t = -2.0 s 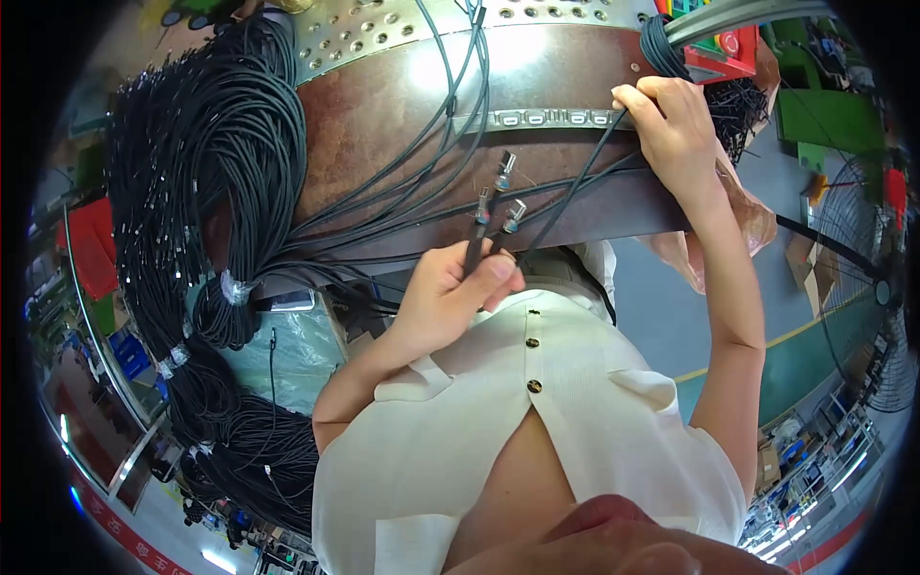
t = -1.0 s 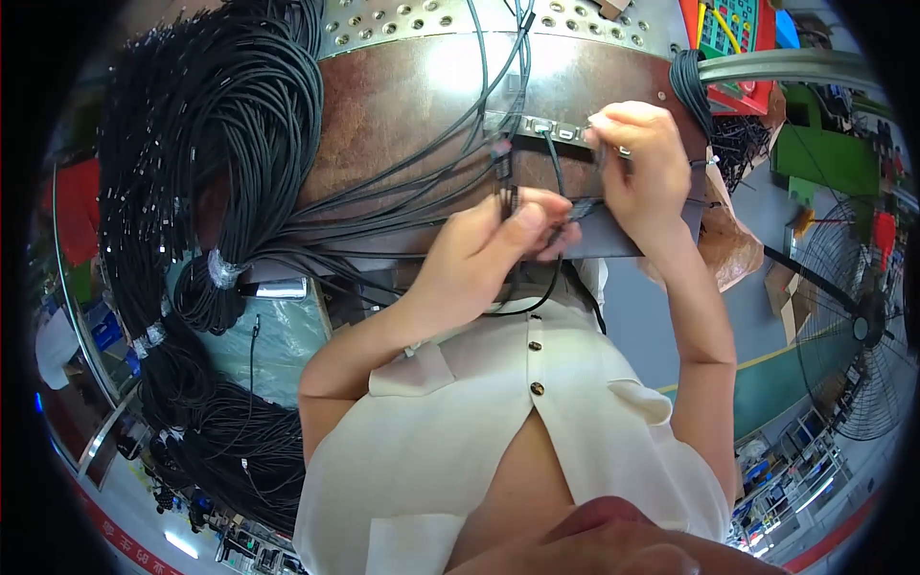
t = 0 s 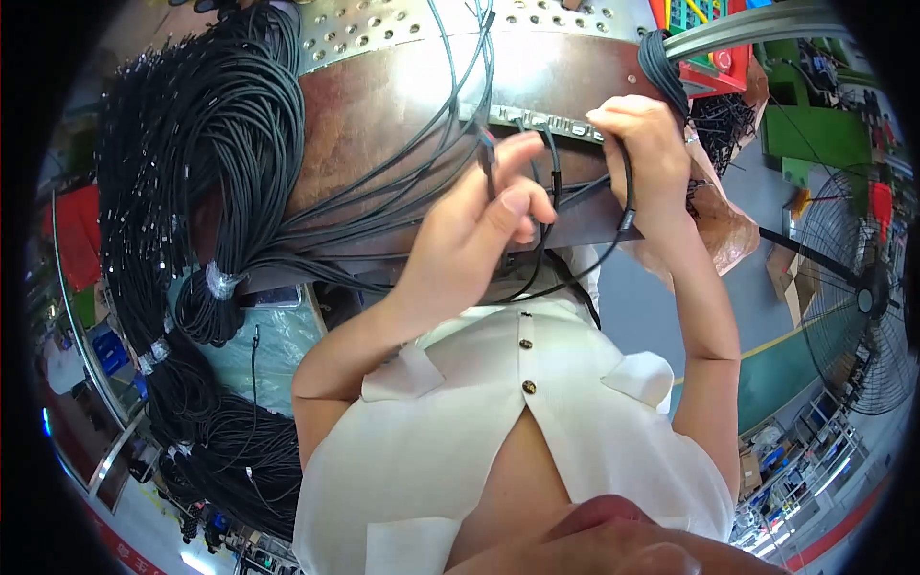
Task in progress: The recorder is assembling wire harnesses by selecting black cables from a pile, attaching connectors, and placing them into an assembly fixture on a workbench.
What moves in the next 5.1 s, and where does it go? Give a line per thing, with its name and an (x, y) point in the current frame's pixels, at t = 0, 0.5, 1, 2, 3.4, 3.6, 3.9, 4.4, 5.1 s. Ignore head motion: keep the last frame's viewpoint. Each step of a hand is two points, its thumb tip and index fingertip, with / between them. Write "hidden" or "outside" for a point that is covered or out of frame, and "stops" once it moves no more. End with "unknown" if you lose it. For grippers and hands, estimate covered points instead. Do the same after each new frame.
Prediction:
small bunch of black connector cables: (543, 230) (549, 215) (564, 239) (548, 235) (427, 105) (468, 104) (471, 117) stops
small bunch of black connector cables: (438, 141) (438, 141) (438, 141) (478, 99) hidden hidden hidden hidden hidden
left hand: (522, 182)/(543, 149) (519, 144)/(550, 169) (489, 133)/(508, 141) (468, 18)/(513, 31) outside outside outside outside outside
right hand: (595, 135)/(591, 117) (605, 141)/(598, 122) (615, 146)/(616, 135) outside outside outside outside outside outside

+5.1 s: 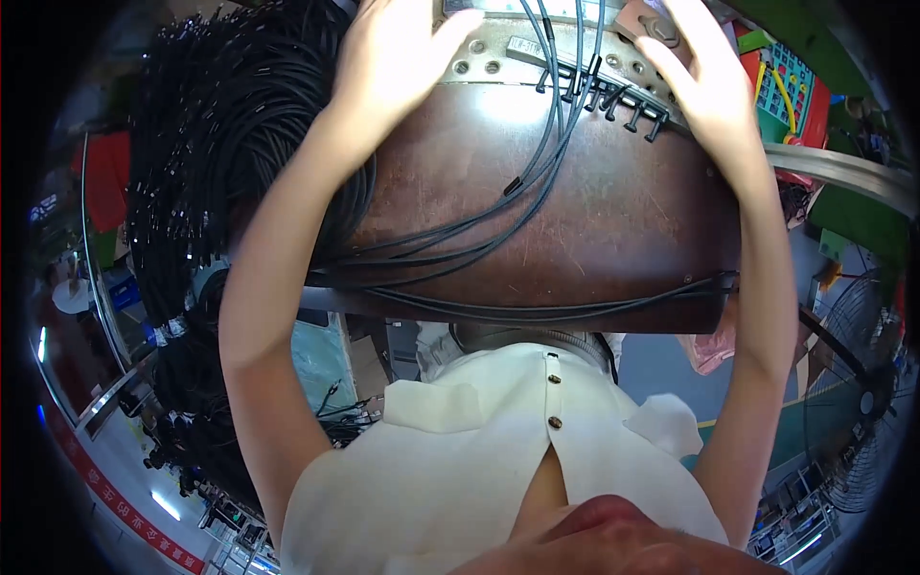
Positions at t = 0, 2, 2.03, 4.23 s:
left hand: (463, 21)/outside (254, 200)/(259, 192) (248, 193)/(253, 186) unknown
right hand: (673, 62)/(679, 29) (791, 226)/(803, 206) (802, 243)/(814, 224) (141, 418)/(118, 402)

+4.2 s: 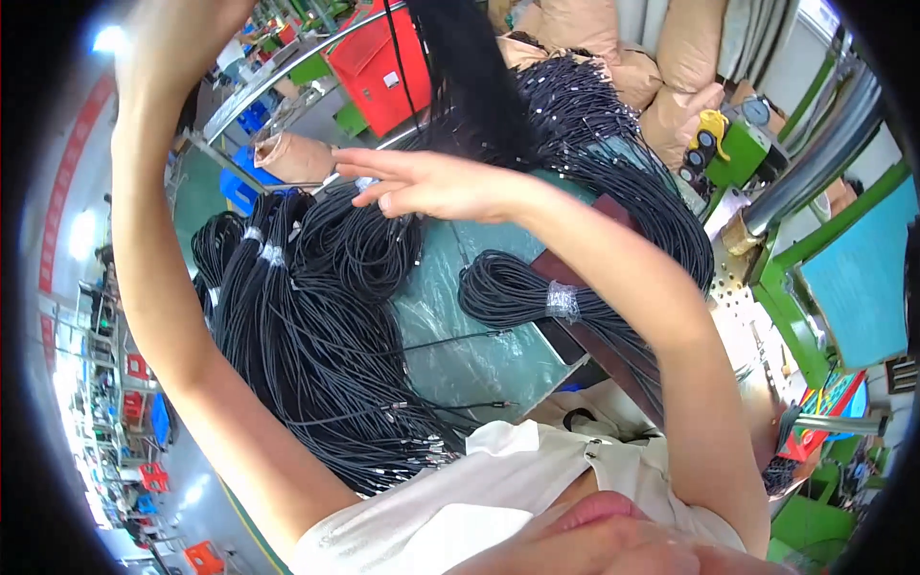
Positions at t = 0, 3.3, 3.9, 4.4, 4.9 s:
large tied bundle of black cables: (467, 72) (740, 278) (649, 323) (645, 389) (633, 381)
right hand: (379, 215)/(342, 163) (759, 499)/(783, 469) (734, 434)/(762, 410) (724, 467)/(757, 436) (767, 379)/(776, 361)

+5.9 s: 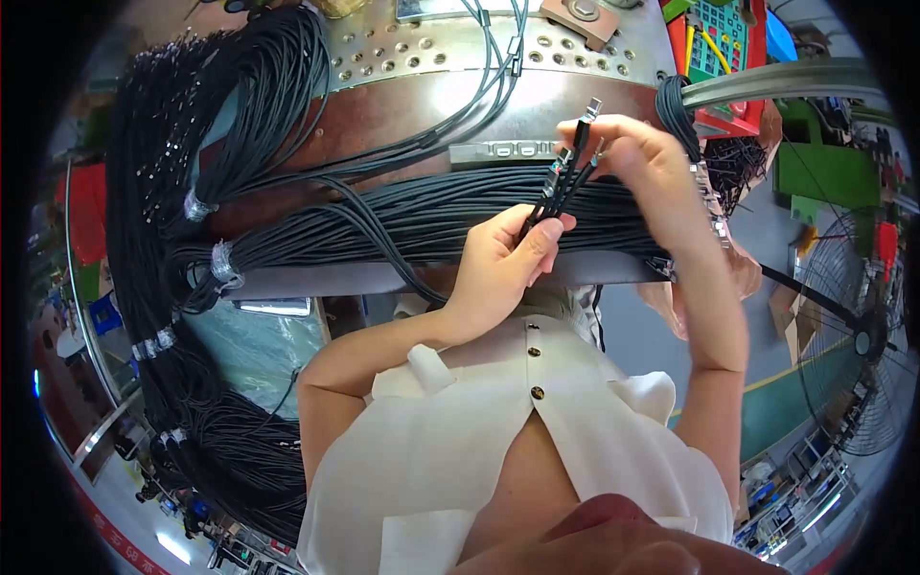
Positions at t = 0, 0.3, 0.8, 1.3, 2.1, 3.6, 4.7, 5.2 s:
slotted metal fixture bar: (535, 149) (535, 149) (535, 149) (519, 152) (514, 151) (533, 153) (514, 148) (514, 148)
small bunch of black connector cables: (482, 103) (482, 103) (482, 103) (482, 103) (482, 103) (482, 103) (492, 84) (500, 118)
small bunch of black connector cables: (543, 216) (510, 204) (476, 228) (460, 215) (493, 224) (527, 241) stops
left hand: (556, 225)/(570, 226) (522, 205)/(543, 209) (496, 218)/(525, 225) (481, 195)/(515, 206) (509, 185)/(527, 216) (545, 189)/(598, 226) outside/(561, 3) (508, 60)/(527, 88)
right hand: (600, 129)/(573, 145) (557, 189)/(557, 171) (536, 153)/(531, 136) (532, 153)/(514, 131) (544, 182)/(536, 153) (575, 161)/(574, 146) (576, 25)/(568, 23) (513, 3)/outside

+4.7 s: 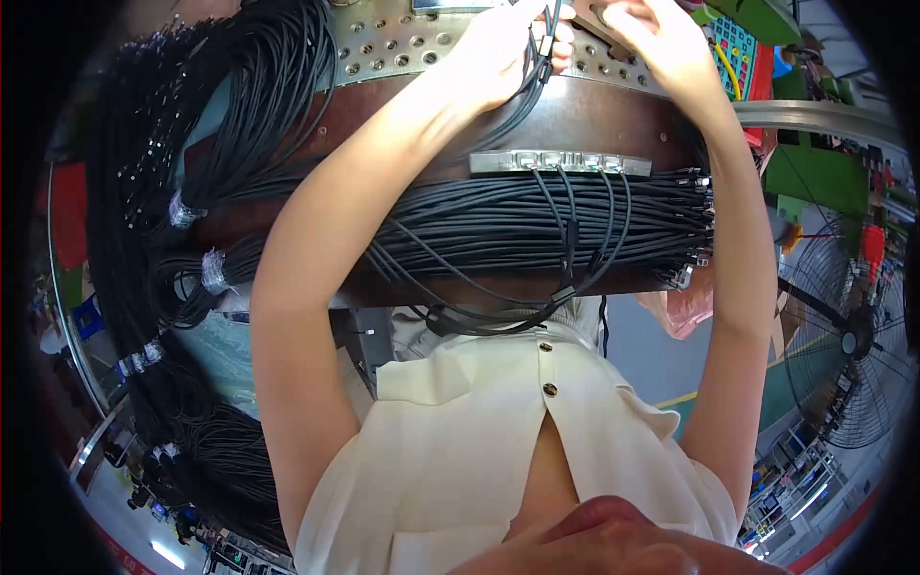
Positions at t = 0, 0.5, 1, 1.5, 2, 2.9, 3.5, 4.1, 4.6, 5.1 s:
small bunch of black connector cables: (529, 89) (537, 127) hidden hidden hidden hidden hidden hidden hidden hidden
small bunch of black connector cables: (572, 266) (572, 266) (572, 266) (533, 117) (525, 122) (512, 136) stops
left hand: outside/(614, 13) (552, 66)/(571, 100) (215, 90)/(272, 111) outside/(567, 5) outside (390, 225)/(391, 169) (383, 300)/(383, 278) (391, 305)/(386, 280) (384, 299)/(374, 276) (361, 297)/(357, 283)
right hand: (614, 33)/(603, 29) (550, 2)/outside (577, 134)/(577, 102) outside outside (740, 198)/(742, 170) (656, 77)/(639, 42) outside (724, 123)/(719, 87) (620, 286)/(630, 266)

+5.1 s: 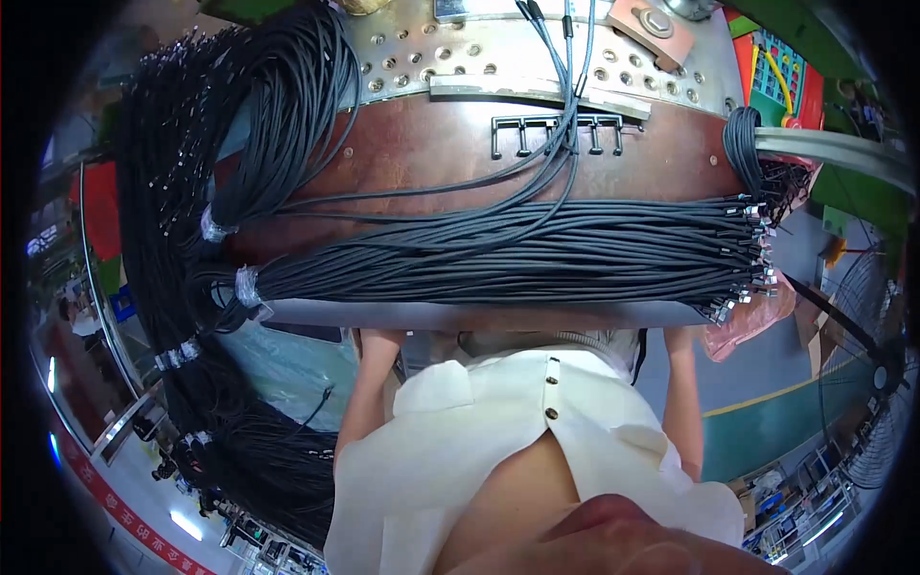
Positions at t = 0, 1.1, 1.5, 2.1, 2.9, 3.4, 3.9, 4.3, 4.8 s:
slotted metal fixture bar: (539, 91) (539, 91) (539, 91) (515, 90) (594, 205) (594, 205) (586, 205) stops
small bunch of black connector cables: hidden hidden hidden (417, 267) (626, 280) (574, 292) (542, 276) (547, 276) (534, 277)
black plastic comb-shaped runner: (558, 131) (558, 131) (680, 146) hidden hidden hidden hidden hidden hidden
left hand: (396, 309)/(391, 294) (655, 346)/(675, 268) (423, 256)/(421, 213) (441, 277)/(439, 256) (628, 291)/(643, 296) (581, 260)/(603, 283) (540, 255)/(573, 283) (547, 253)/(578, 283) (546, 257)/(575, 274)
right hand: (658, 298)/(668, 277) (618, 129)/(640, 87) (756, 169)/(758, 142) (583, 96)/(584, 67) (697, 201)/(632, 175) (653, 210)/(649, 197) (584, 208)/(579, 197) (597, 216)/(587, 199) (613, 235)/(602, 218)

